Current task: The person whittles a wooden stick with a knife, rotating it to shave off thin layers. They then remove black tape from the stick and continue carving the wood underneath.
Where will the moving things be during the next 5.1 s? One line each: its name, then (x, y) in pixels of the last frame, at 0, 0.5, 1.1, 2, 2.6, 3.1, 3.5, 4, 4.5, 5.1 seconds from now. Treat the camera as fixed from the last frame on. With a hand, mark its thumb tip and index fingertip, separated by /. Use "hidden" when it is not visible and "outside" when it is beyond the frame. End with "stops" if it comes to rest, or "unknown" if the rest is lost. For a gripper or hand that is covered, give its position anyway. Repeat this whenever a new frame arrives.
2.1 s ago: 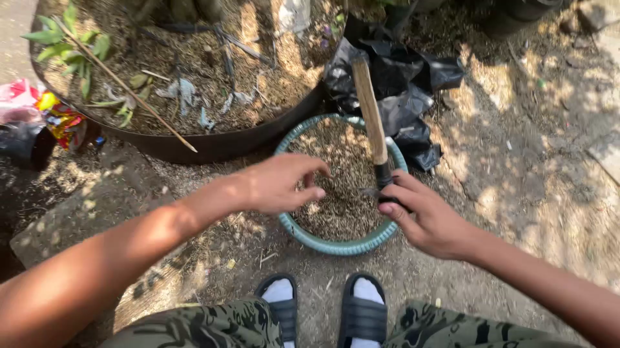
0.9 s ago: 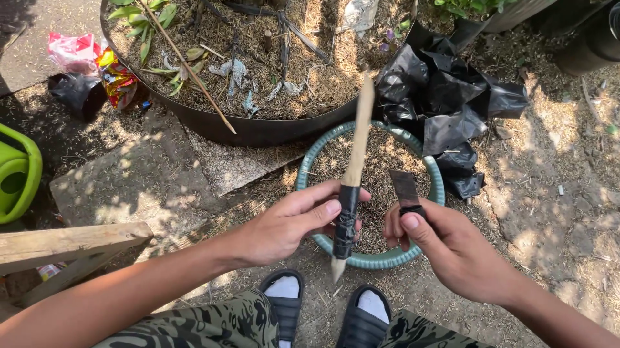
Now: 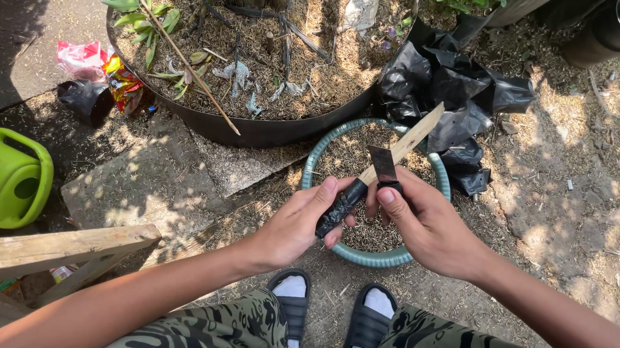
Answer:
wooden stick with black tape: (373, 172) (365, 162) (374, 168) (364, 181) (360, 191) (360, 193) (362, 194) (362, 199) (360, 193) (368, 206)
small knife with black handle: (387, 181) (415, 156) (410, 157) (377, 182) (378, 170) (374, 189) (373, 192) (381, 160) (370, 183) (412, 131)
left hand: (333, 181)/(369, 180) (346, 197)/(352, 183) (349, 193)/(362, 197) (360, 200)/(374, 221) (359, 199)/(377, 221) (357, 199)/(372, 221) (357, 200)/(374, 223) (359, 205)/(376, 230) (356, 202)/(370, 224) (368, 217)/(379, 242)
right hand: (380, 192)/(375, 209) (406, 168)/(393, 181) (403, 162)/(408, 151) (390, 180)/(389, 164) (396, 164)/(397, 161) (392, 192)/(390, 178) (392, 192)/(387, 177) (401, 159)/(401, 162) (391, 186)/(388, 175) (416, 143)/(429, 149)

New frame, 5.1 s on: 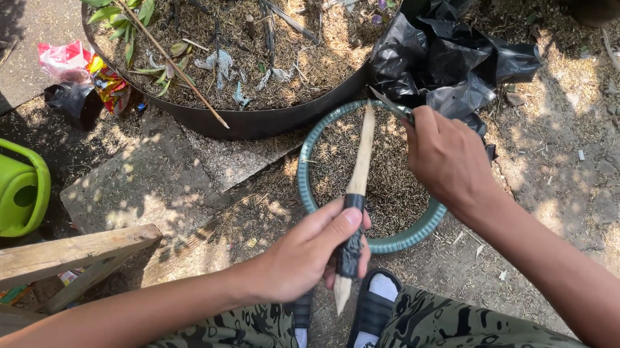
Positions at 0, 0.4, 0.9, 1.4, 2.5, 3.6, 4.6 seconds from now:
wooden stick with black tape: (356, 196) (345, 185) (348, 191) (354, 204) (369, 227) (348, 203) (338, 195)
small knife with black handle: (402, 112) (360, 177) (359, 180) (388, 129) (400, 116) (368, 166) (388, 150)
left hand: (354, 209)/(369, 233) (341, 196)/(359, 214) (340, 195)/(361, 218) (350, 212)/(368, 235) (359, 240)/(375, 270) (347, 217)/(357, 239) (341, 212)/(350, 232)
right hand: (406, 125)/(421, 130) (372, 183)/(371, 166) (377, 180)/(374, 170) (408, 136)/(410, 136) (400, 128)/(415, 133) (383, 164)/(382, 157) (384, 156)/(392, 146)

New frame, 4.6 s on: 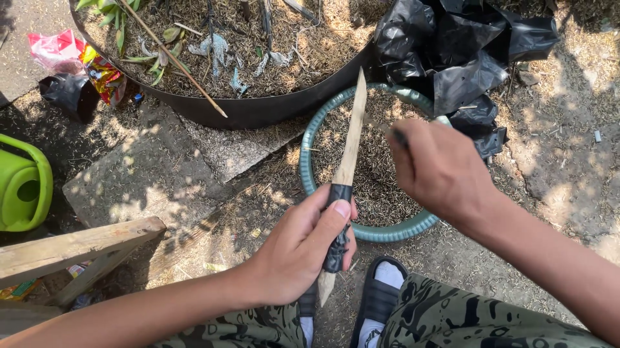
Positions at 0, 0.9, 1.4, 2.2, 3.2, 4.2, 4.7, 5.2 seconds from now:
wooden stick with black tape: (342, 184) (338, 185) (347, 193) (335, 190) (334, 185) (346, 204) (338, 193) (336, 195)
small knife with black handle: (395, 134) (351, 176) (413, 96) (348, 179) (370, 149) (360, 141) (377, 140) (348, 183)
left hand: (345, 203)/(355, 222) (344, 194)/(354, 211) (351, 210)/(358, 231) (347, 202)/(349, 206) (339, 195)/(349, 215) (349, 220)/(355, 243) (343, 206)/(351, 226) (345, 212)/(348, 228)
right hand: (391, 141)/(400, 130) (373, 177)/(368, 162) (411, 109)/(424, 112) (368, 182)/(365, 167) (372, 157)/(379, 147) (382, 148)/(384, 151) (377, 147)/(382, 137) (366, 179)/(364, 167)

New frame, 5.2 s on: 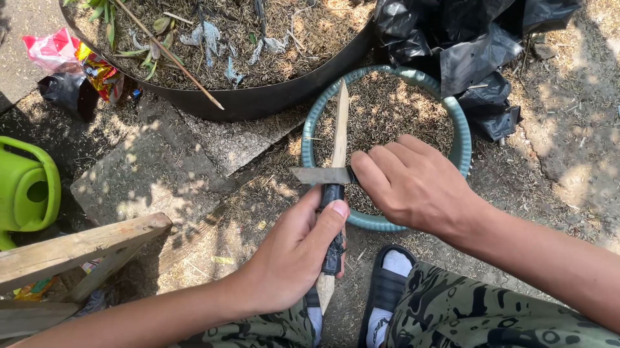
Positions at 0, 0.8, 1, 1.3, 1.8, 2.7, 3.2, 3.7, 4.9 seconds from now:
wooden stick with black tape: (334, 189) (342, 199) (334, 185) (339, 189) (353, 211) (346, 197) (328, 174) (329, 178) (327, 182)
small knife with black handle: (347, 175) (408, 100) (351, 175) (357, 185) (384, 108) (388, 78) (343, 182) (343, 176) (341, 169)
left hand: (344, 206)/(348, 222) (353, 222)/(356, 241) (342, 208)/(347, 216) (345, 213)/(346, 240) (363, 233)/(365, 253) (344, 218)/(361, 241) (324, 193)/(339, 216) stops
right hand: (365, 170)/(363, 157) (397, 115)/(407, 110) (364, 170)/(364, 158) (372, 171)/(368, 157) (400, 108)/(409, 117) (402, 87)/(412, 97) (364, 178)/(360, 163) (363, 167)/(364, 156) (365, 159)/(366, 153)

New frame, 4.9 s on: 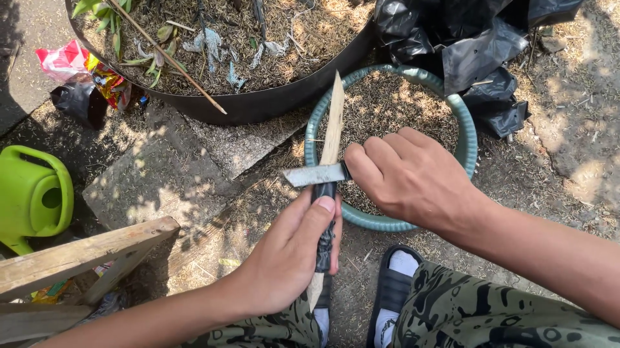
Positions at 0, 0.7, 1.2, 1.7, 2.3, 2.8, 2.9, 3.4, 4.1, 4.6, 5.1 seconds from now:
wooden stick with black tape: (325, 185) (328, 181) (325, 192) (335, 197) (327, 193) (352, 215) (347, 208) (327, 187) (347, 205) (324, 185) (326, 190)
small knife with black handle: (341, 171) (342, 171) (336, 177) (396, 94) (339, 185) (383, 95) (399, 85) (339, 176) (432, 64) (339, 167) (341, 161)
left hand: (326, 197)/(341, 221) (335, 193)/(345, 219) (327, 192)/(345, 225) (337, 208)/(354, 237) (329, 200)/(343, 229) (348, 229)/(365, 260) (346, 220)/(365, 251) (324, 194)/(344, 221) (339, 216)/(366, 250) (323, 189)/(342, 211) (326, 195)/(345, 217)
right hand: (364, 161)/(366, 154) (358, 173)/(359, 156) (359, 170)/(361, 161) (392, 109)/(401, 103) (357, 179)/(355, 166) (397, 103)/(405, 107) (399, 95)/(412, 96) (357, 174)/(353, 158) (424, 73)/(438, 84) (355, 163)/(351, 151) (360, 157)/(360, 148)

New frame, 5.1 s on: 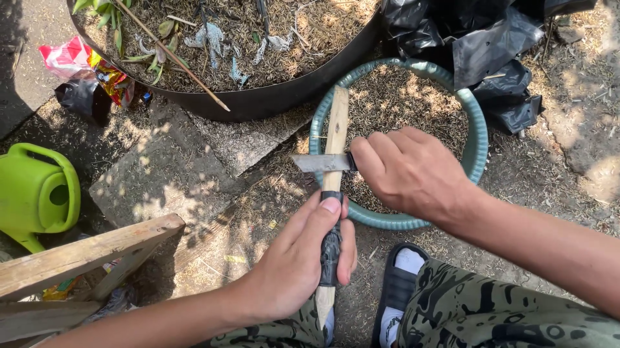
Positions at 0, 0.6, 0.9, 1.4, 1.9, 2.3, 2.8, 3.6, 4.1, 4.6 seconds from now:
wooden stick with black tape: (331, 193) (349, 215) (342, 204) (332, 195) (360, 245) (322, 186) (326, 188) (319, 179) (324, 186) (360, 215)
small knife with black handle: (347, 161) (377, 115) (376, 127) (349, 179) (394, 89) (388, 112) (337, 188) (381, 103) (336, 179) (462, 23)
left hand: (331, 199)/(351, 222) (348, 222)/(366, 248) (340, 210)/(359, 236) (331, 201)/(351, 224) (337, 219)/(356, 249) (319, 197)/(343, 215) (324, 197)/(343, 220) (307, 182)/(339, 198) (315, 191)/(339, 215) (349, 230)/(368, 264)
right hand: (367, 158)/(366, 148) (395, 119)/(399, 121) (381, 136)/(390, 127) (365, 173)/(364, 162) (415, 94)/(424, 88) (383, 125)/(393, 115) (357, 188)/(353, 172) (378, 115)/(393, 109) (354, 175)/(358, 164) (455, 40)/(472, 48)

